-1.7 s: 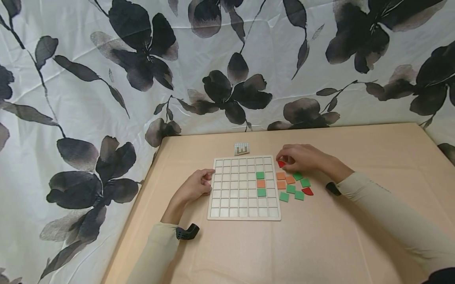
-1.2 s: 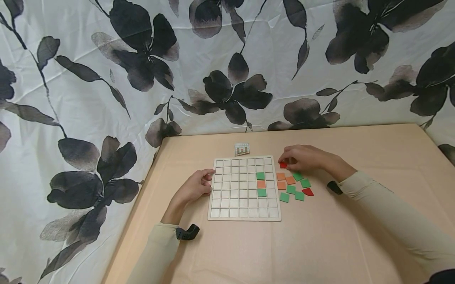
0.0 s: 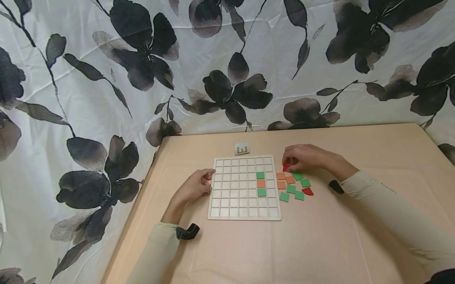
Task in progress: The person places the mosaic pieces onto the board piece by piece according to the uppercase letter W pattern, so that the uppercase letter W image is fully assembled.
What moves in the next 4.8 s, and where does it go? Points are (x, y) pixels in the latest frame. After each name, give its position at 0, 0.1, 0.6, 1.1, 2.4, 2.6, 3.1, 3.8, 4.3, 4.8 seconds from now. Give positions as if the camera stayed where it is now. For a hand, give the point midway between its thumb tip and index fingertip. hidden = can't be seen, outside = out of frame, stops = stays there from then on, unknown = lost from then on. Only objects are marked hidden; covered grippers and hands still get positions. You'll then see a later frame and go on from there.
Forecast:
red quarter-circle tile: (286, 168) (286, 168) (285, 167) (282, 168) (282, 166) (281, 167) (278, 174) (272, 182) (268, 190) (264, 197)
right hand: (286, 170) (286, 170) (286, 168) (284, 168) (284, 168) (283, 168) (279, 174) (273, 183) (268, 192) (265, 198)

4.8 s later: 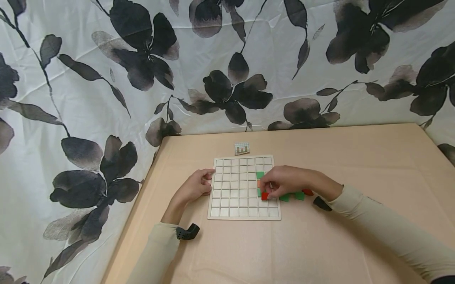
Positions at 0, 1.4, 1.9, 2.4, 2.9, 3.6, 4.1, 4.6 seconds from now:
right hand: (265, 198) (261, 203) (260, 203) (266, 196) (275, 196) (288, 192) (296, 189) (303, 188)

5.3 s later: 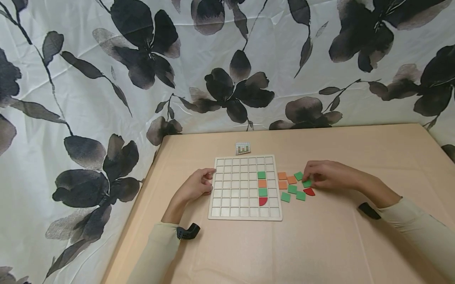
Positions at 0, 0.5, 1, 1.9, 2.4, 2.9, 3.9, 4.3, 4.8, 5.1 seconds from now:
green square tile: (307, 184) (307, 183) (306, 182) (308, 178) (307, 175) (304, 175) (288, 175) (281, 178) (274, 181) (271, 183)
right hand: (308, 185) (309, 184) (308, 184) (309, 179) (308, 177) (305, 177) (288, 179) (281, 180) (273, 183) (269, 186)

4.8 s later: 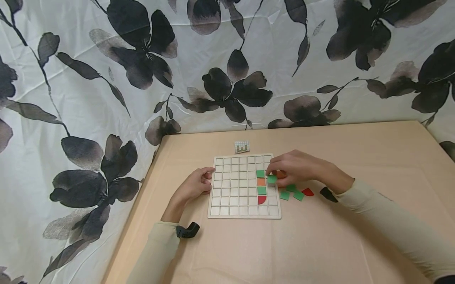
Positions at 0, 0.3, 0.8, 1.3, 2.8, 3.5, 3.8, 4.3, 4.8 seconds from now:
green square tile: (272, 180) (269, 182) (263, 187) (259, 191) (253, 202) stops
right hand: (271, 182) (267, 185) (263, 188) (259, 192) (253, 204) (261, 193) (269, 188) (279, 182) (281, 177)

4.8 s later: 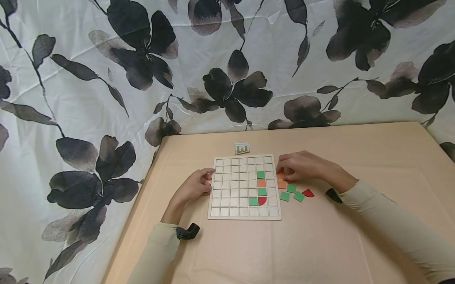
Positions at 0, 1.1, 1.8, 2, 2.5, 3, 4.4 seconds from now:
orange square tile: (281, 175) (283, 172) (282, 171) (282, 170) (282, 170) (282, 170) (267, 180)
right hand: (281, 177) (283, 176) (281, 172) (282, 172) (282, 172) (282, 172) (266, 183)

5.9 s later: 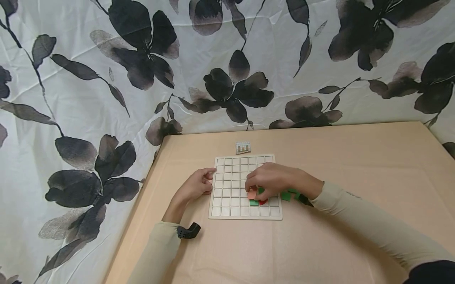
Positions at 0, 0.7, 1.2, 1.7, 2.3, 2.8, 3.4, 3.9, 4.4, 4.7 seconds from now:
orange square tile: (252, 195) (246, 200) stops
right hand: (251, 197) (246, 201) (247, 200) (252, 196) (268, 187) (282, 178) (296, 175) stops

